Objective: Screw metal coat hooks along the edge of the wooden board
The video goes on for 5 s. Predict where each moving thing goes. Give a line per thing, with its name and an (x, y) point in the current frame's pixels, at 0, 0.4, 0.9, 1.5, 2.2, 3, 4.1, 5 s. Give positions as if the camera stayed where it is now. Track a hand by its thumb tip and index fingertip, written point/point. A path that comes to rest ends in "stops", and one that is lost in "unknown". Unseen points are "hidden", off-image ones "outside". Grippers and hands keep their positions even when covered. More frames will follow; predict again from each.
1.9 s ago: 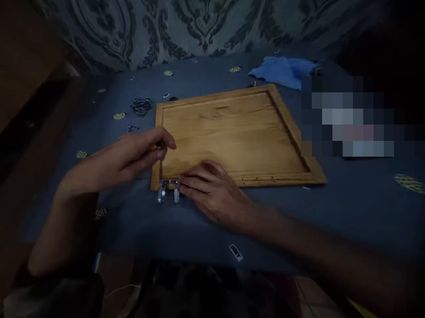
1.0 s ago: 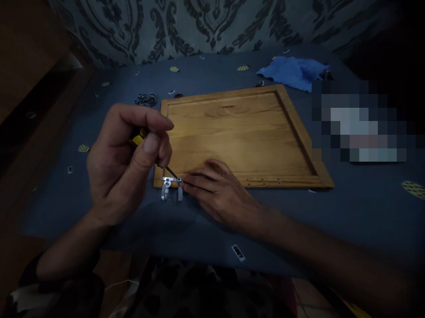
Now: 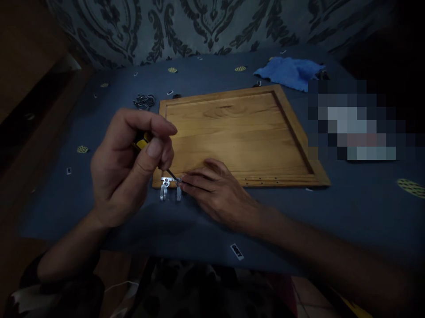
yellow and black screwdriver: (155, 155) (155, 154) (158, 153) (159, 152) (157, 150) (158, 152) (160, 148) (161, 148)
left hand: (169, 139)/(178, 132) (165, 138)/(171, 133) (168, 134)/(176, 133) (177, 153)/(172, 116) (167, 144)/(168, 112) (174, 155)/(172, 108) (181, 149)/(168, 108) (180, 146)/(171, 108)

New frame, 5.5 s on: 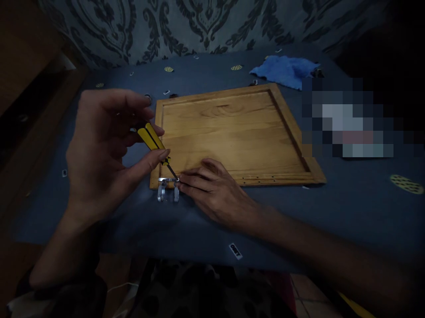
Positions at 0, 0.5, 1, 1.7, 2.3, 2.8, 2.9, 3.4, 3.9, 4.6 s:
yellow and black screwdriver: (158, 148) (157, 147) (158, 146) (157, 146) (155, 145) (154, 147) (154, 147) (154, 147) (158, 145) (152, 139)
left hand: (176, 156)/(155, 101) (166, 151)/(163, 119) (163, 150)/(161, 116) (165, 151)/(160, 118) (163, 151)/(161, 120) (161, 152)/(160, 122) (162, 152)/(159, 121) (163, 153)/(162, 122) (160, 149)/(171, 104) (163, 147)/(161, 99)
right hand: (188, 192)/(173, 189) (187, 193)/(173, 188) (187, 191)/(171, 187) (187, 192)/(171, 187) (182, 203)/(171, 188) (170, 203)/(171, 189) stops

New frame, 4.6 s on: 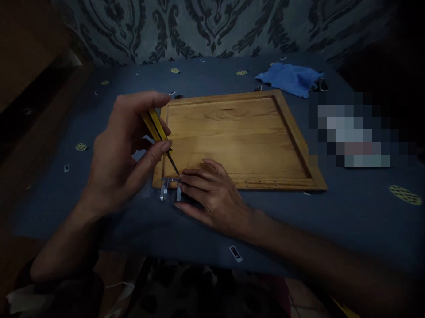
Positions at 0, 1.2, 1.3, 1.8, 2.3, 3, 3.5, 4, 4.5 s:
yellow and black screwdriver: (161, 138) (169, 146) (169, 145) (169, 147) (168, 146) (169, 145) (166, 144) (170, 147) (173, 148)
left hand: (171, 147)/(174, 100) (175, 157)/(186, 113) (175, 157)/(186, 113) (179, 158)/(189, 109) (177, 159)/(186, 109) (177, 161)/(182, 108) (171, 159)/(181, 99) (171, 160)/(185, 109) (179, 164)/(191, 109)

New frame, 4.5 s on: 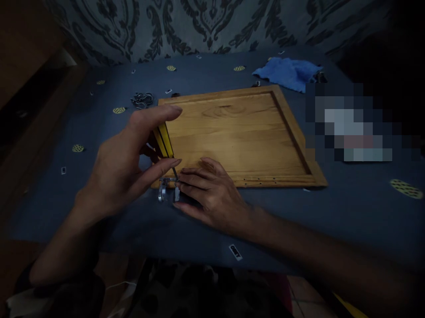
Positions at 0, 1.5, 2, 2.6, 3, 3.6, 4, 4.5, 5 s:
yellow and black screwdriver: (167, 148) (168, 146) (167, 146) (159, 145) (165, 147) stops
left hand: (175, 164)/(183, 106) (170, 164)/(182, 110) (175, 159)/(183, 110) (169, 156)/(174, 94) (175, 163)/(180, 107) (176, 160)/(181, 110) (172, 162)/(183, 114) (172, 165)/(180, 112) (172, 162)/(183, 115)

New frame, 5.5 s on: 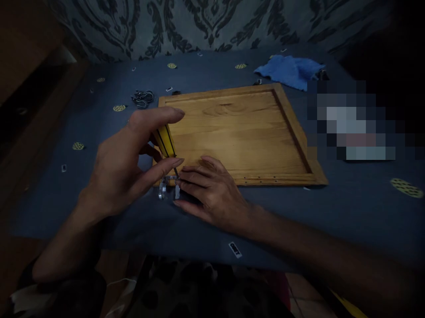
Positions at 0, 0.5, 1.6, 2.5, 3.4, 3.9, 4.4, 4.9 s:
yellow and black screwdriver: (169, 148) (161, 143) (166, 147) (163, 145) (165, 146) (160, 144) (165, 146) (165, 146)
left hand: (177, 162)/(187, 111) (170, 153)/(181, 96) (179, 159)/(185, 109) (171, 155)/(173, 106) (171, 156)/(186, 110) (169, 157)/(177, 102) (171, 158)/(182, 111) (175, 157)/(181, 105)

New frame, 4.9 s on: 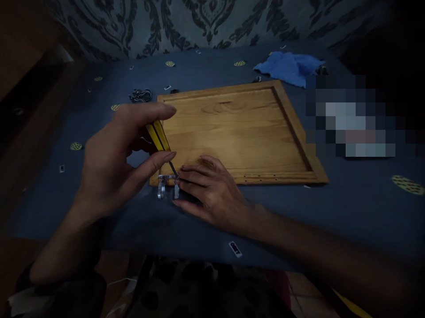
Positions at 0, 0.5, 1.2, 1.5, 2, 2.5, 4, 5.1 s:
yellow and black screwdriver: (163, 145) (155, 141) (162, 144) (166, 147) (156, 142) (161, 144) stops
left hand: (173, 156)/(178, 101) (166, 151)/(163, 88) (170, 154)/(174, 103) (174, 156)/(184, 106) (165, 151)/(169, 92) (170, 155)/(176, 101) (167, 157)/(180, 107) (170, 154)/(176, 100)

